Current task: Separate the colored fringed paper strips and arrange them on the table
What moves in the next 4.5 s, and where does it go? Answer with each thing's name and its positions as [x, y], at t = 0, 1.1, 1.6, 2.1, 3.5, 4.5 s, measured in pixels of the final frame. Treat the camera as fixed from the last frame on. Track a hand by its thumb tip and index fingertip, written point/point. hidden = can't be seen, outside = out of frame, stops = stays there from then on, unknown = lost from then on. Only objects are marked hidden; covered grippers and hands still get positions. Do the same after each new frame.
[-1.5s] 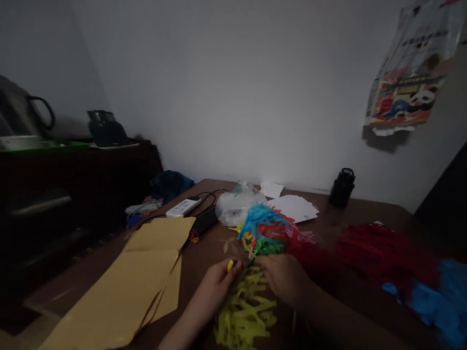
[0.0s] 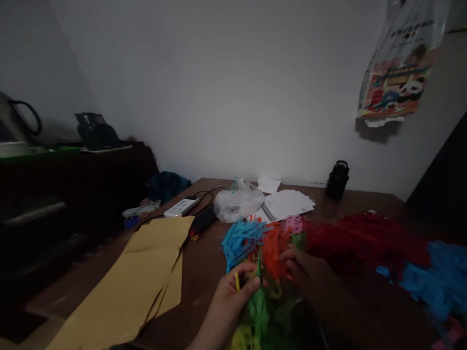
yellow fringed paper tassel: [244, 336] [265, 326] hidden hidden [278, 326] [278, 327]
green fringed paper tassel: [261, 311] [273, 321] [271, 324] [285, 332] hidden hidden
left hand: [260, 279]/[258, 273] [276, 294]/[271, 285] [276, 295]/[272, 295] [270, 321]/[281, 321] [272, 292]/[275, 273] [272, 294]/[274, 274]
right hand: [287, 260]/[279, 259] [292, 285]/[283, 288] [285, 290]/[279, 294] [280, 300]/[276, 306] [284, 294]/[279, 301] [284, 290]/[285, 300]

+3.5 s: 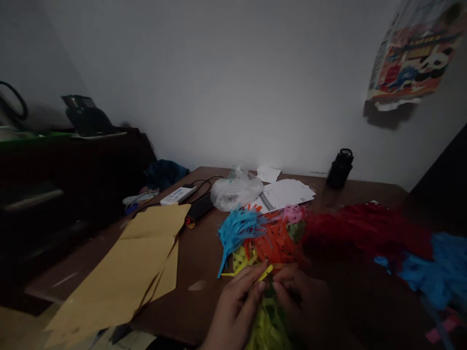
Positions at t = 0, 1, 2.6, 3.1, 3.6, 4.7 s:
yellow fringed paper tassel: [266, 325] [265, 326] [261, 296] [277, 252] stops
pink fringed paper tassel: [293, 214] [293, 214] [293, 214] [293, 214] [289, 210] [323, 296]
thin white ribbon: hidden hidden hidden hidden [295, 255] [328, 258]
left hand: [265, 282]/[269, 263] [265, 284]/[268, 264] [298, 344]/[319, 322] unknown

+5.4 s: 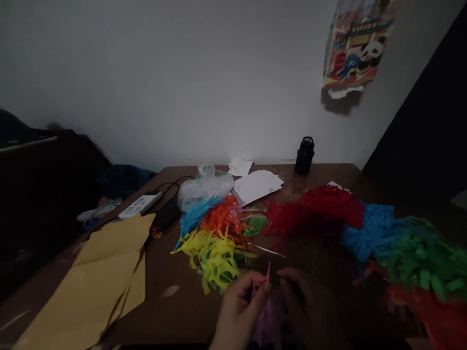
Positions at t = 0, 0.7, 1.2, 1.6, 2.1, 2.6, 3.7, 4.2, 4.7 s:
pink fringed paper tassel: [268, 319] [260, 321] [259, 321] [257, 321] [260, 320] [261, 322] [269, 319] [270, 310] [270, 301]
thin white ribbon: [270, 252] [272, 251] [272, 251] [272, 251] [273, 250] [271, 250] [270, 250] [259, 251] hidden
left hand: [272, 284]/[270, 292] [265, 281]/[268, 298] [264, 280]/[267, 304] [263, 281]/[266, 307] [264, 281]/[266, 301] [265, 286]/[271, 291] [268, 295]/[275, 287] [286, 309]/[290, 302] [270, 233]/[268, 229]
right hand: [283, 283]/[274, 277] [281, 280]/[270, 287] [281, 280]/[271, 284] [280, 281]/[270, 285] [280, 282]/[268, 287] [269, 280]/[264, 283] [273, 283]/[267, 272] [301, 250]/[294, 255] unknown

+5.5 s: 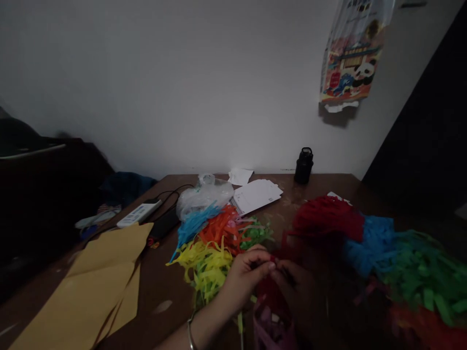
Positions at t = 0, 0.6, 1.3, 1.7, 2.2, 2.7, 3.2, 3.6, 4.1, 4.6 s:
dark red fringed paper tassel: [274, 282] [261, 301] [262, 306] [259, 314] [254, 287] [255, 299] [255, 299] [255, 299] hidden hidden
orange fringed paper tassel: [220, 228] [220, 228] [220, 228] [220, 228] [220, 228] [226, 229] [243, 245] [259, 270] [259, 305] [258, 309]
left hand: [275, 264]/[273, 267] [259, 267]/[259, 265] [261, 270]/[259, 268] [268, 280]/[263, 286] [273, 309]/[274, 319] [218, 213]/[218, 215] [245, 238]/[248, 240] [239, 275]/[244, 255] [254, 278]/[260, 267] [257, 281]/[261, 271]
right hand: [275, 269]/[273, 273] [276, 277]/[265, 277] [276, 278]/[264, 280] [271, 279]/[265, 269] [281, 275]/[282, 269] [278, 259]/[277, 258] [261, 268]/[264, 251] [269, 264]/[265, 275] [273, 279]/[259, 285] [270, 279]/[257, 285]

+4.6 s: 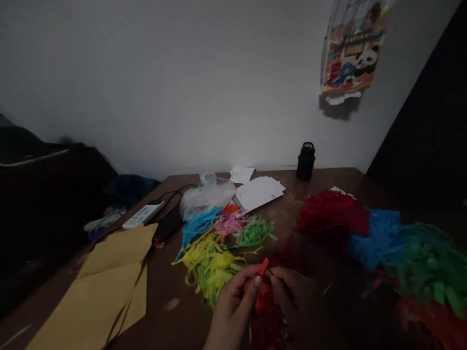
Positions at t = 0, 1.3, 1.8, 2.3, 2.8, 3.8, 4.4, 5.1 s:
yellow fringed paper tassel: [215, 271] [238, 288] [204, 283] [199, 280] [217, 277] [186, 284] [197, 280] [197, 280]
pink fringed paper tassel: hidden hidden hidden hidden [326, 248] hidden [251, 274] [251, 274]
dark red fringed paper tassel: hidden [319, 270] [326, 271] [332, 271] [337, 272] hidden [257, 293] [257, 293]
orange fringed paper tassel: [265, 305] [310, 295] [326, 294] [340, 293] [352, 293] hidden [262, 321] [262, 321]
green fringed paper tassel: [257, 231] [257, 231] [257, 231] [257, 231] [257, 231] [257, 231] [257, 235] [194, 289]
thin white ribbon: hidden [352, 256] [307, 277] [270, 295] [242, 308] hidden [243, 297] [244, 301]
left hand: [262, 278]/[266, 268] [286, 326]/[297, 289] [212, 270]/[230, 257] [213, 273]/[224, 253] [223, 279]/[236, 260] [229, 276]/[242, 270] [251, 240]/[251, 231] [183, 265]/[190, 248]
right hand: [275, 276]/[262, 281] [398, 193]/[402, 197] unknown

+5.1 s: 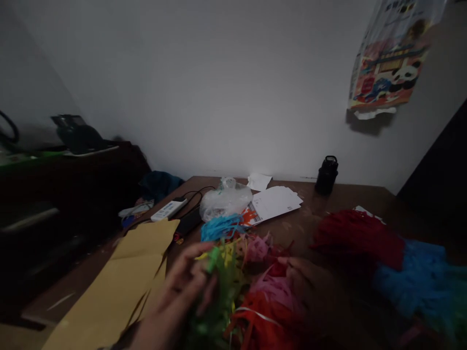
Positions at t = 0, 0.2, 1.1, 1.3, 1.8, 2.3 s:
green fringed paper tassel: [215, 292] [259, 303] [263, 306] [265, 308] [260, 263] [266, 257]
thin white ribbon: [259, 315] [272, 318] hidden hidden [314, 258] [311, 257]
left hand: [211, 266]/[215, 250] [260, 293]/[263, 291] [265, 296]/[265, 304] [273, 304]/[275, 310] [252, 268]/[266, 260] [261, 262]/[273, 252]
right hand: [293, 268]/[281, 266] [275, 293]/[267, 307] [273, 290]/[266, 293] [275, 285]/[271, 295] [352, 231]/[353, 236] [347, 232]/[348, 239]

